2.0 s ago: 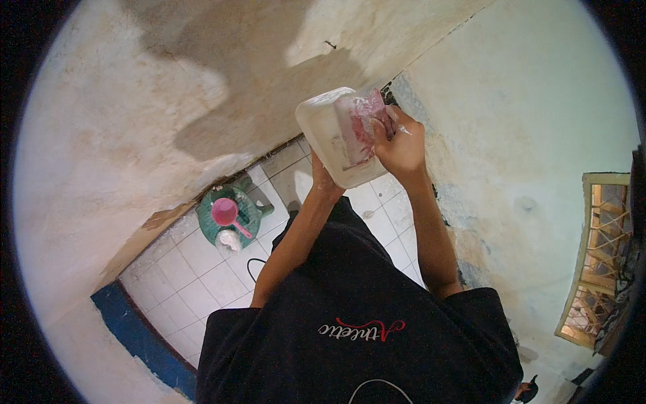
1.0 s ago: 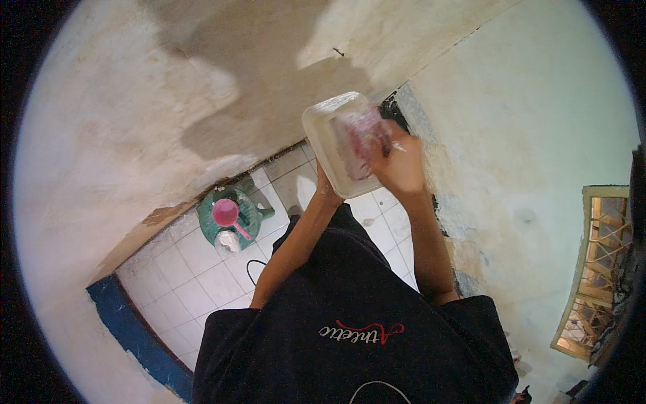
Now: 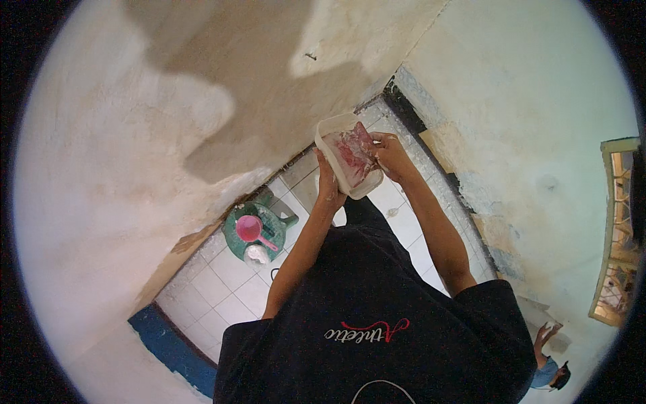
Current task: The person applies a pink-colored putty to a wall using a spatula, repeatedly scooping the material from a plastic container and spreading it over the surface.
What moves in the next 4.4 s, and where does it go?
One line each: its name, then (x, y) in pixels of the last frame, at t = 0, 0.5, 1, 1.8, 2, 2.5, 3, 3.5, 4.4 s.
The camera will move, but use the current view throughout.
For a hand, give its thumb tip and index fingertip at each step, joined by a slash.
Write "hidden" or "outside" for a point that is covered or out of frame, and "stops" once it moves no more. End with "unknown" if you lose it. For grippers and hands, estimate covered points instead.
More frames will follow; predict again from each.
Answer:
translucent plastic putty container: (346, 156) (388, 117) (420, 52) (413, 55) (408, 55) (396, 54) (386, 60) (390, 55) (368, 68)
pink-red putty scraper: (353, 153) (411, 111) (459, 55) outside outside outside outside hidden outside
left hand: (314, 150)/(342, 141) (389, 117)/(392, 93) (393, 44)/(415, 43) (396, 50)/(409, 48) (397, 50)/(407, 48) (410, 61)/(400, 53) (403, 71)/(385, 59) (382, 52)/(381, 52) (340, 63)/(366, 58)
right hand: (363, 145)/(358, 142) (428, 110)/(418, 101) (477, 58)/(459, 57) outside outside outside outside unknown

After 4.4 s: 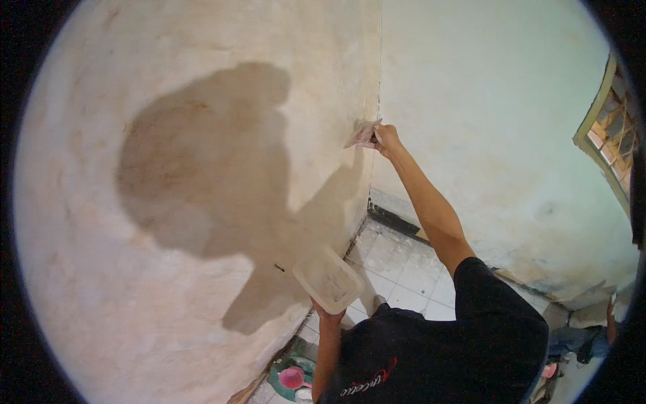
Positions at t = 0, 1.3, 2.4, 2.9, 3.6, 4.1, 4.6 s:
translucent plastic putty container: (328, 280) (327, 273) (333, 247) (350, 231) (360, 219) stops
pink-red putty scraper: (363, 136) (379, 115) (372, 116) (374, 59) (375, 52) (375, 46) outside
left hand: (308, 286)/(324, 271) (302, 277)/(324, 264) (315, 254)/(332, 241) (332, 235)/(349, 223) (343, 223)/(357, 211) stops
right hand: (372, 123)/(366, 128) (391, 103)/(380, 108) (382, 106)/(373, 108) (384, 41)/(382, 46) outside (389, 29)/(382, 32) outside

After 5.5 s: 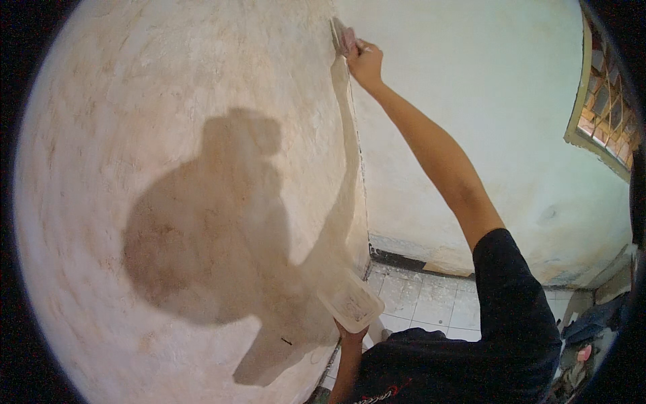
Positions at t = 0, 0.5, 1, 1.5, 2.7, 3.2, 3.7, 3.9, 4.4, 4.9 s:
pink-red putty scraper: (344, 39) (359, 56) (327, 79) (303, 160) (348, 129) (345, 132) (344, 129) (347, 126) (309, 161) (337, 136)
right hand: (352, 42)/(353, 41) (369, 61)/(368, 63) (334, 95)/(330, 86) (325, 185)/(316, 171) (368, 140)/(362, 128) (367, 143)/(359, 130) (366, 147)/(359, 131) (369, 139)/(361, 130) (326, 189)/(321, 176) (345, 149)/(341, 139)

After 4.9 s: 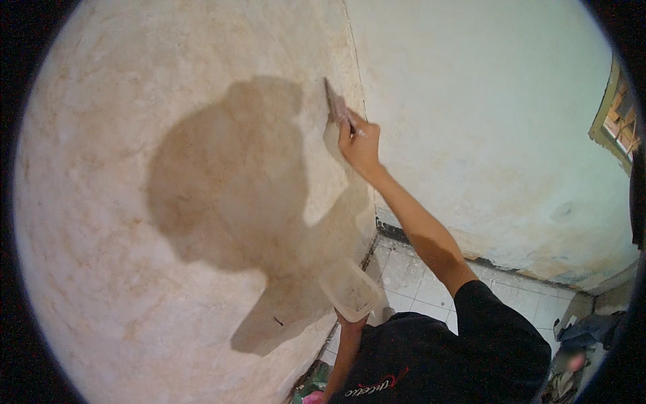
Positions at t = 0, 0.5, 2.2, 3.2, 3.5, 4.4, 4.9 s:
translucent plastic putty container: (350, 290) (350, 287) hidden (341, 251) (333, 183) (325, 164) (337, 162)
pink-red putty scraper: (336, 104) (337, 74) (377, 95) (377, 155) (391, 177) (415, 177) (361, 149)
left hand: (365, 298)/(358, 283) (330, 294)/(347, 277) unknown
right hand: (346, 119)/(341, 108) (349, 92)/(346, 88) (383, 113)/(383, 104) (402, 157)/(392, 150) (402, 192)/(406, 177) (431, 197)/(426, 186) (382, 123)/(378, 128)

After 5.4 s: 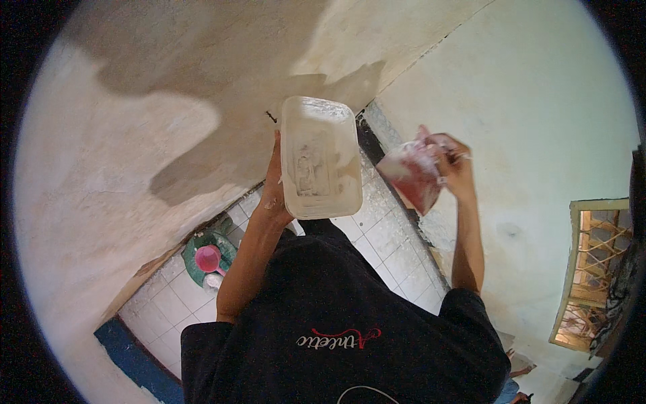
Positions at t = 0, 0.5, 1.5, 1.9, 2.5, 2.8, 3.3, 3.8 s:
translucent plastic putty container: (321, 159) (338, 158) (336, 150) (333, 144) (342, 143) (348, 150) (351, 133) (337, 123)
pink-red putty scraper: (414, 170) (391, 124) (400, 126) (401, 146) (383, 117) (391, 129) (386, 141) (382, 145)
left hand: (277, 132)/(319, 131) (297, 130)/(339, 133) (296, 118)/(339, 126) (292, 116)/(334, 120) (303, 115)/(341, 119) (322, 114)/(353, 121) (330, 102)/(359, 112) (306, 105)/(339, 108)
right hand: (431, 145)/(426, 136) (408, 112)/(377, 84) (414, 117)/(384, 90) (408, 125)/(378, 107) (388, 104)/(357, 78) (388, 113)/(369, 94) (378, 126)/(365, 109) (375, 127)/(364, 108)

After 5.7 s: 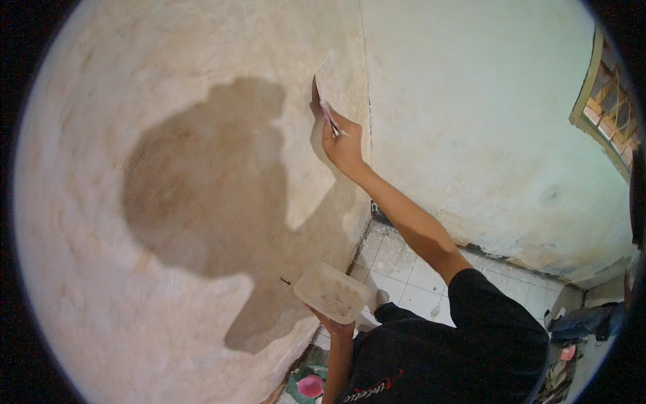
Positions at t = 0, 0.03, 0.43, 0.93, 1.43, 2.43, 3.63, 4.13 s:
translucent plastic putty container: (332, 293) (333, 293) (334, 293) (334, 297) (332, 300) (358, 303) stops
pink-red putty scraper: (321, 101) (322, 104) (320, 86) (346, 61) (363, 86) (341, 89) (326, 90) (375, 91)
left hand: (307, 304)/(319, 283) (307, 305)/(320, 283) (321, 303)/(323, 281) (339, 306)/(319, 291) (313, 313)/(316, 293) (331, 304)/(352, 288) stops
right hand: (330, 117)/(328, 101) (331, 121)/(330, 105) (323, 109)/(319, 96) (353, 75)/(350, 61) (363, 93)/(362, 80) (351, 116)/(348, 105) (336, 117)/(328, 104) (380, 96)/(380, 87)

